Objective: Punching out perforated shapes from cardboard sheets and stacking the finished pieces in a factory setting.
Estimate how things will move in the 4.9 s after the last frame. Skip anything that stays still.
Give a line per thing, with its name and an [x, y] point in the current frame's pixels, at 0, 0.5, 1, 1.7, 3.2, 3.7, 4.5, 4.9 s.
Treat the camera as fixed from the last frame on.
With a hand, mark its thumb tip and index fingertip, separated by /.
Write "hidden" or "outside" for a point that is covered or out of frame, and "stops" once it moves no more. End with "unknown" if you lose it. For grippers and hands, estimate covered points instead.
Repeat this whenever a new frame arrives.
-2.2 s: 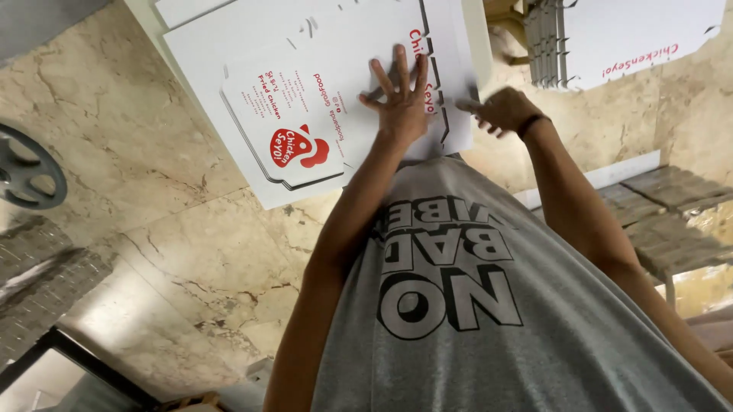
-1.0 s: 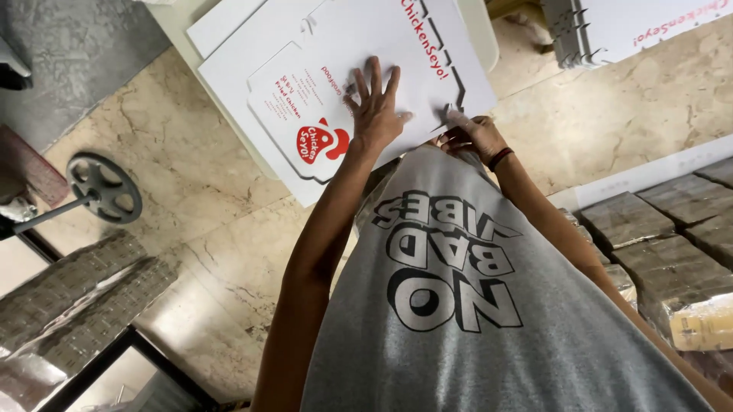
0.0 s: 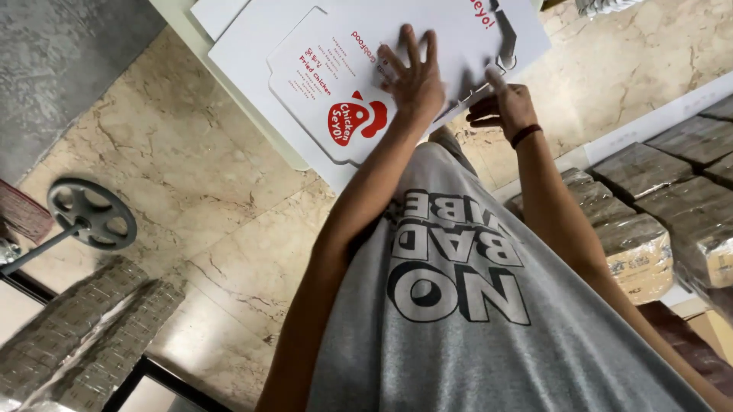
printed die-cut chicken box blank: [387, 59] [384, 60] [385, 58] [390, 48] [383, 40] stops
white cardboard border frame: [381, 57] [381, 54] [385, 52] [373, 34] [374, 43] [369, 35] [372, 22] outside
left hand: [432, 86]/[427, 33] [415, 117]/[408, 54] [416, 114]/[407, 52] [422, 115]/[403, 56] [334, 152]/[295, 155] [325, 141]/[294, 150] [299, 144]/[255, 142] [228, 128]/[166, 140]
right hand: [485, 73]/[472, 104] [425, 111]/[430, 140] [427, 120]/[439, 146] [425, 128]/[432, 131] [488, 18]/outside outside outside outside

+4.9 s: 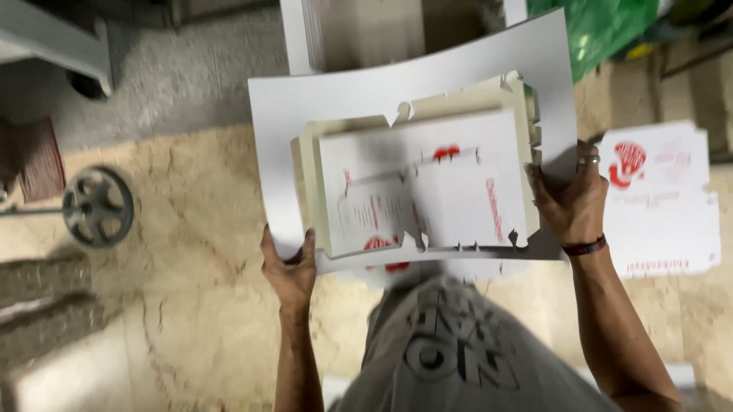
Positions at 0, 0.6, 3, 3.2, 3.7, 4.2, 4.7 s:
printed die-cut chicken box blank: [433, 215] [433, 215] [433, 215] [426, 213] [415, 223] [607, 206] [649, 197]
white cardboard border frame: [415, 166] outside hidden [383, 9] stops
left hand: [312, 232]/[269, 220] [305, 48]/[272, 37] [345, 276]/[340, 253] [354, 271]/[341, 245] [359, 243]/[349, 226] [606, 141]/[623, 116] [675, 177]/[676, 142]
right hand: [530, 167]/[575, 136] outside [469, 320]/[482, 315] [515, 242]/[525, 231] [490, 242]/[502, 234] [665, 305]/[666, 299] [605, 297]/[602, 300]

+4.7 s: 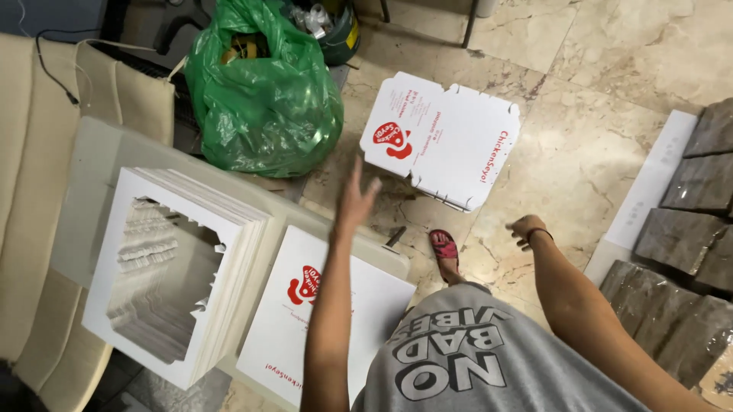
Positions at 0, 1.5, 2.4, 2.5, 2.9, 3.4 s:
full printed cardboard sheet: [326, 326] [313, 325] [323, 310] [321, 312] [321, 307] [320, 314]
left hand: [377, 178]/[357, 156] [323, 312]/[303, 304] outside/[307, 410] outside outside/[308, 410] outside
right hand: [501, 222]/[508, 219] [437, 277]/[438, 268] [383, 293]/[398, 284] [385, 290]/[399, 283] [393, 282]/[402, 276] [382, 294]/[388, 277]

